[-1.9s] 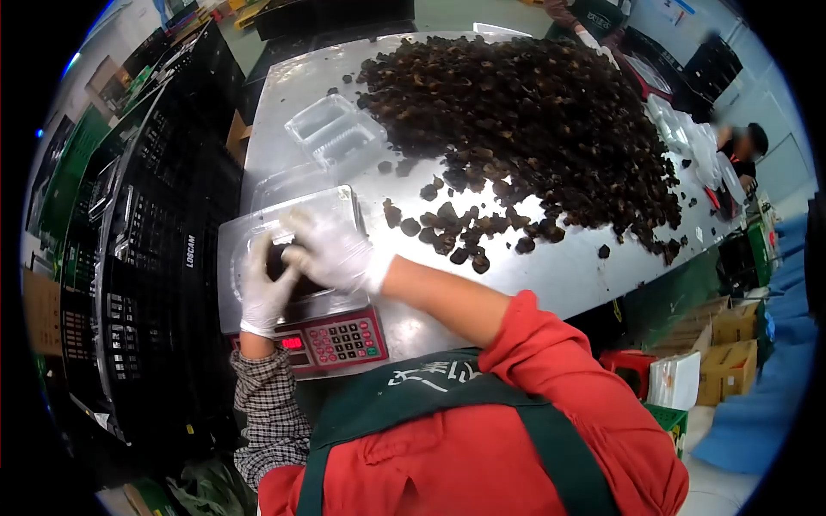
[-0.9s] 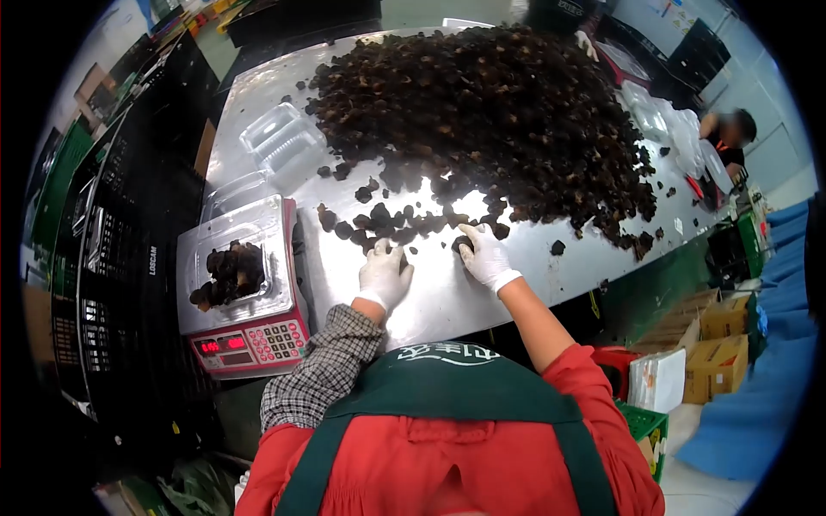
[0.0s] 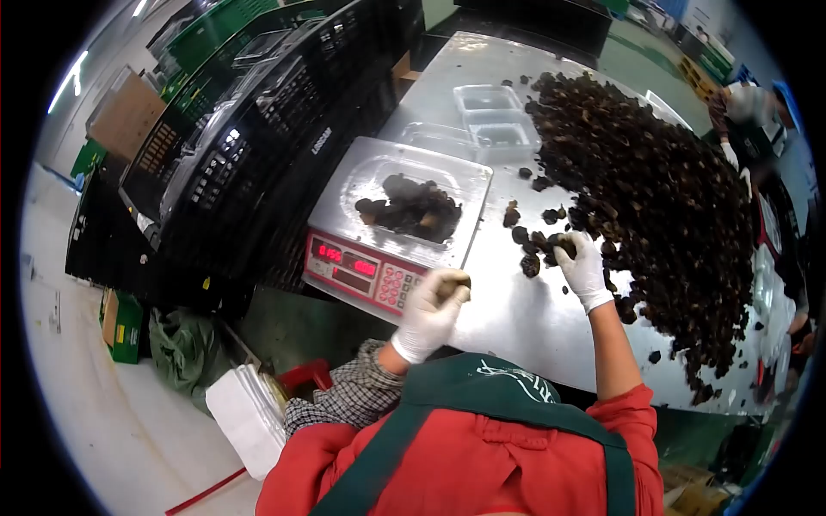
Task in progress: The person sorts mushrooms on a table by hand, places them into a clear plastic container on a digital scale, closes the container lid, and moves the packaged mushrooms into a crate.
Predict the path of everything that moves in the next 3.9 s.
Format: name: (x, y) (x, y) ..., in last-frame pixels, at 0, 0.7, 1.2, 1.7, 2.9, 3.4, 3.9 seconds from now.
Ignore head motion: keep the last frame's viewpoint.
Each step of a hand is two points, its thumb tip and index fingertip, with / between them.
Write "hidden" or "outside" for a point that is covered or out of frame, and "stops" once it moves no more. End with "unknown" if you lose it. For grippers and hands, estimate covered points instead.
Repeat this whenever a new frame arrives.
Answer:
left hand: (466, 292)/(466, 276) (369, 147)/(375, 140) (405, 155)/(419, 115) (343, 171)/(340, 146) (330, 160)/(339, 150) (326, 175)/(331, 167) (308, 171)/(306, 161)
right hand: (558, 246)/(560, 236) (448, 177)/(449, 163) (406, 163)/(408, 164) (530, 204)/(542, 195) (528, 219)/(530, 233) (419, 194)/(424, 190) (548, 289)/(555, 289)

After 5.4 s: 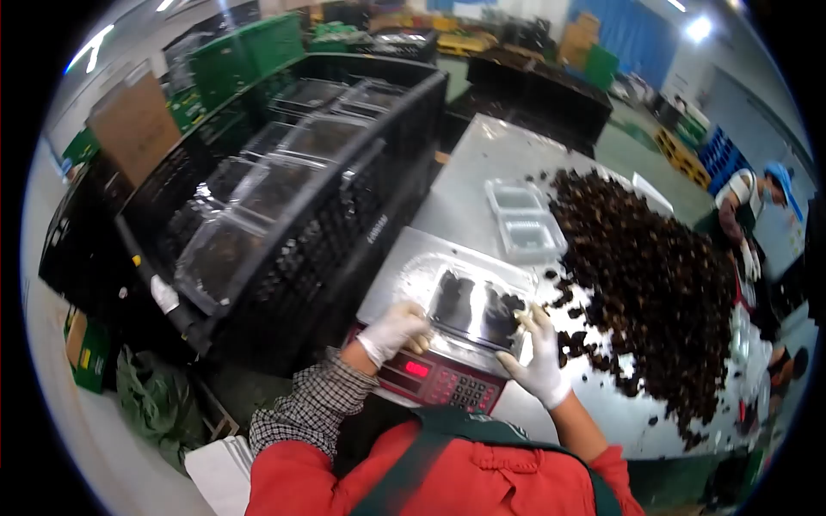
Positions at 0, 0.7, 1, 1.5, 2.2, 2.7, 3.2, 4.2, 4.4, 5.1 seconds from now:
clear plastic clamshell container: (475, 313) (486, 202) (345, 6) (260, 139) hidden hidden hidden hidden hidden hidden
clear plastic clamshell container: hidden hidden hidden (528, 224) (528, 224) (528, 224) (562, 222) (485, 299) stops
handful of dark mushrooms: (475, 312) (459, 208) (348, 16) hidden hidden hidden hidden hidden hidden hidden
left hand: (426, 325)/(427, 321) (509, 307)/(481, 242) (339, 8)/(333, 21) (251, 137)/(233, 145) (549, 121)/(542, 109) (519, 251)/(514, 246) (563, 237)/(559, 230) (604, 389)/(608, 368) (613, 379)/(620, 353) (626, 407)/(638, 385)
right hand: (504, 350)/(518, 318) (538, 305)/(538, 299) (600, 321)/(596, 292) (617, 415)/(611, 413) (574, 414)/(574, 416) (577, 414)/(576, 419) (575, 415)/(575, 415) (649, 471)/(652, 467) (623, 441)/(635, 429) (664, 383)/(678, 371)

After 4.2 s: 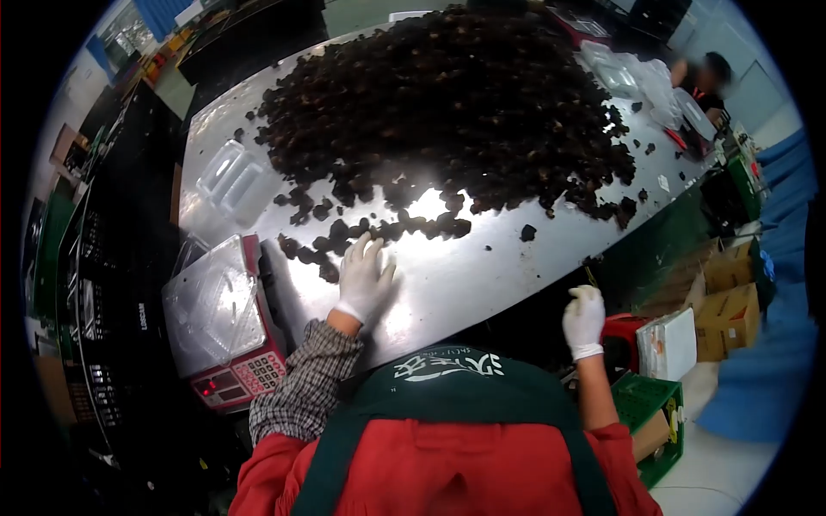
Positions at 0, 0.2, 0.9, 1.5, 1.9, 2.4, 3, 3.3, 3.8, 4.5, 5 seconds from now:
left hand: (389, 265)/(376, 241) (408, 240)/(391, 209) (458, 253)/(452, 220) (325, 240)/(300, 230) (340, 231)/(325, 209) (342, 212)/(336, 203) (341, 197)/(339, 191) (546, 276)/(549, 226) (437, 269)/(424, 225) (404, 294)/(376, 252) (401, 288)/(378, 258)
right hand: (565, 298)/(565, 292) (481, 296)/(484, 273) (493, 189)/(502, 163) (413, 172)/(417, 144) (400, 196)/(394, 188) (395, 159)/(391, 155) (417, 160)/(416, 155) (604, 221)/(607, 211) (527, 236)/(527, 225) (504, 224)/(500, 205) (434, 229)/(420, 222)

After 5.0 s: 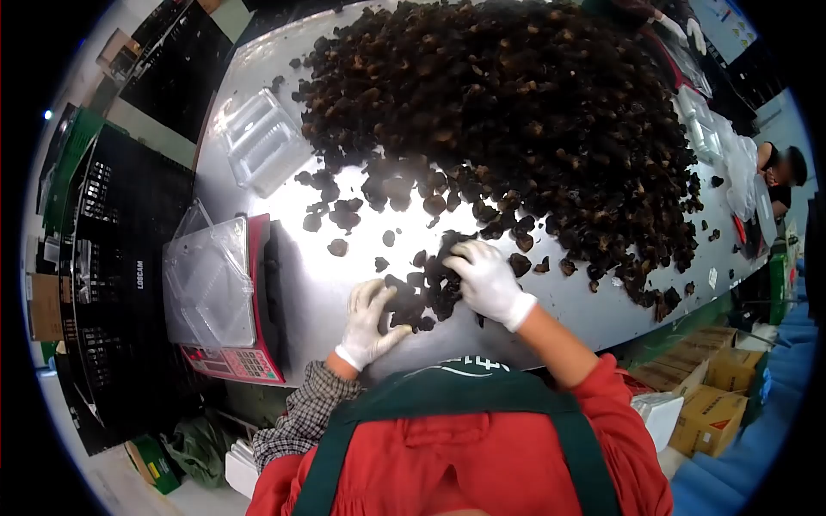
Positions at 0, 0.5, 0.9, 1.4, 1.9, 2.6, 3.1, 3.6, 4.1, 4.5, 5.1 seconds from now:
handful of dark mushrooms: (423, 286) (420, 298) (418, 294) (432, 296) (459, 327) (483, 310) (483, 310) (467, 320) (463, 333) (480, 318) (490, 317)
left hand: (408, 330)/(392, 291) (411, 306)/(394, 267) (393, 334)/(364, 284) (439, 345)/(412, 284) (453, 345)/(457, 314) (468, 355)/(460, 297) (469, 351)/(458, 296) (468, 351)/(456, 297) (466, 353)/(451, 298) (465, 351)/(451, 295) (472, 348)/(462, 281)
right hand: (464, 277)/(450, 264) (421, 257)/(416, 254) (436, 239)/(437, 233) (444, 282)/(442, 250) (468, 325)/(466, 307) (498, 213)/(503, 187) (488, 279)/(491, 253) (469, 334)/(470, 308) (460, 320)/(456, 300) (504, 289)/(498, 274) (509, 308)/(530, 253)

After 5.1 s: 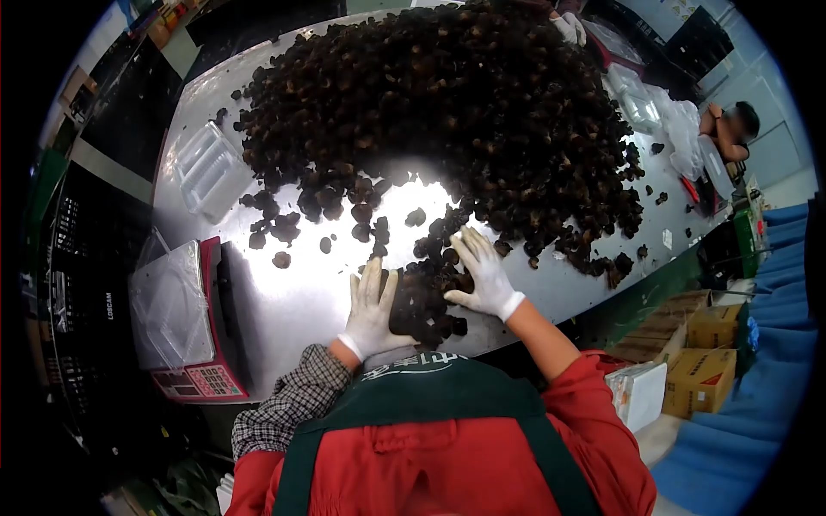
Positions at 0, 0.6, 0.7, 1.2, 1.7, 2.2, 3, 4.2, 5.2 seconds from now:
handful of dark mushrooms: (426, 303) (428, 290) (426, 261) (179, 279) (164, 309) (163, 318) stops
left hand: (416, 337)/(392, 271) (420, 295)/(422, 261) (422, 269)/(422, 253) (187, 292)/(173, 275) (164, 328)/(144, 302) (124, 390)/(119, 381) (161, 373)/(148, 348) (106, 392)/(105, 385) (130, 393)/(130, 384)
right hand: (446, 293)/(456, 236) (434, 297)/(424, 261) (423, 272)/(421, 245) (194, 287)/(174, 265) (165, 307)/(149, 270) (429, 273)/(455, 241) (168, 314)/(164, 302) (181, 229)/(187, 223) (287, 286)/(274, 250)

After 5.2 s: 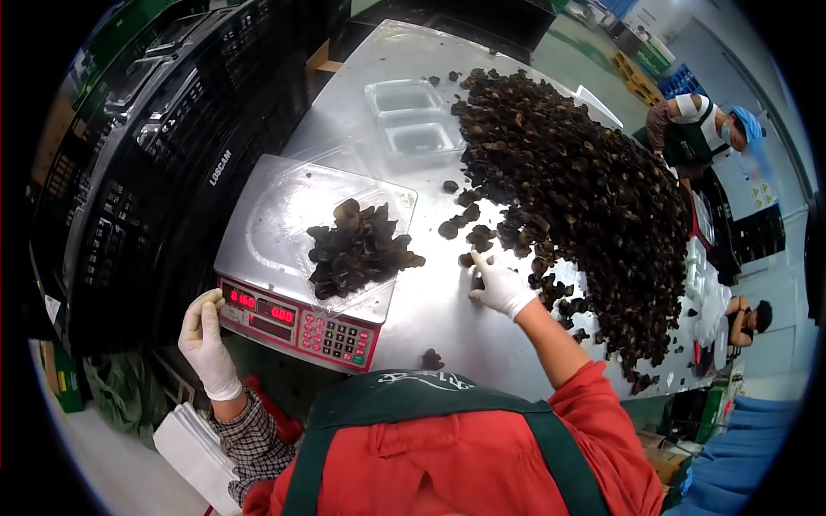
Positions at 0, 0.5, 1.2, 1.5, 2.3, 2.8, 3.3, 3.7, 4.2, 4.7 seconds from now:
clear plastic clamshell container: (354, 236) (354, 236) (354, 236) (336, 232) (354, 254) (346, 262) (353, 266) (349, 271) (49, 332) (70, 152)
handful of dark mushrooms: (359, 249) (359, 249) (359, 249) (359, 249) (359, 249) (359, 249) (359, 249) (349, 259) (169, 193) (79, 151)
left hand: (208, 302)/(214, 290) (218, 300)/(222, 291) (178, 335)/(180, 326) (205, 324)/(208, 313) (315, 303)/(307, 282) (315, 304)/(305, 283) (308, 304)/(301, 285) (310, 312)/(304, 305) (218, 278)/(190, 198) (54, 144)/(55, 148)
right hand: (473, 291)/(476, 254) (358, 229)/(355, 215) (386, 133)/(384, 143) (376, 113)/(363, 128) (426, 262)/(431, 250) (397, 250)/(415, 240) (415, 261)/(414, 262) (407, 276)/(409, 280) (298, 306)/(295, 268) (435, 387)/(433, 367)

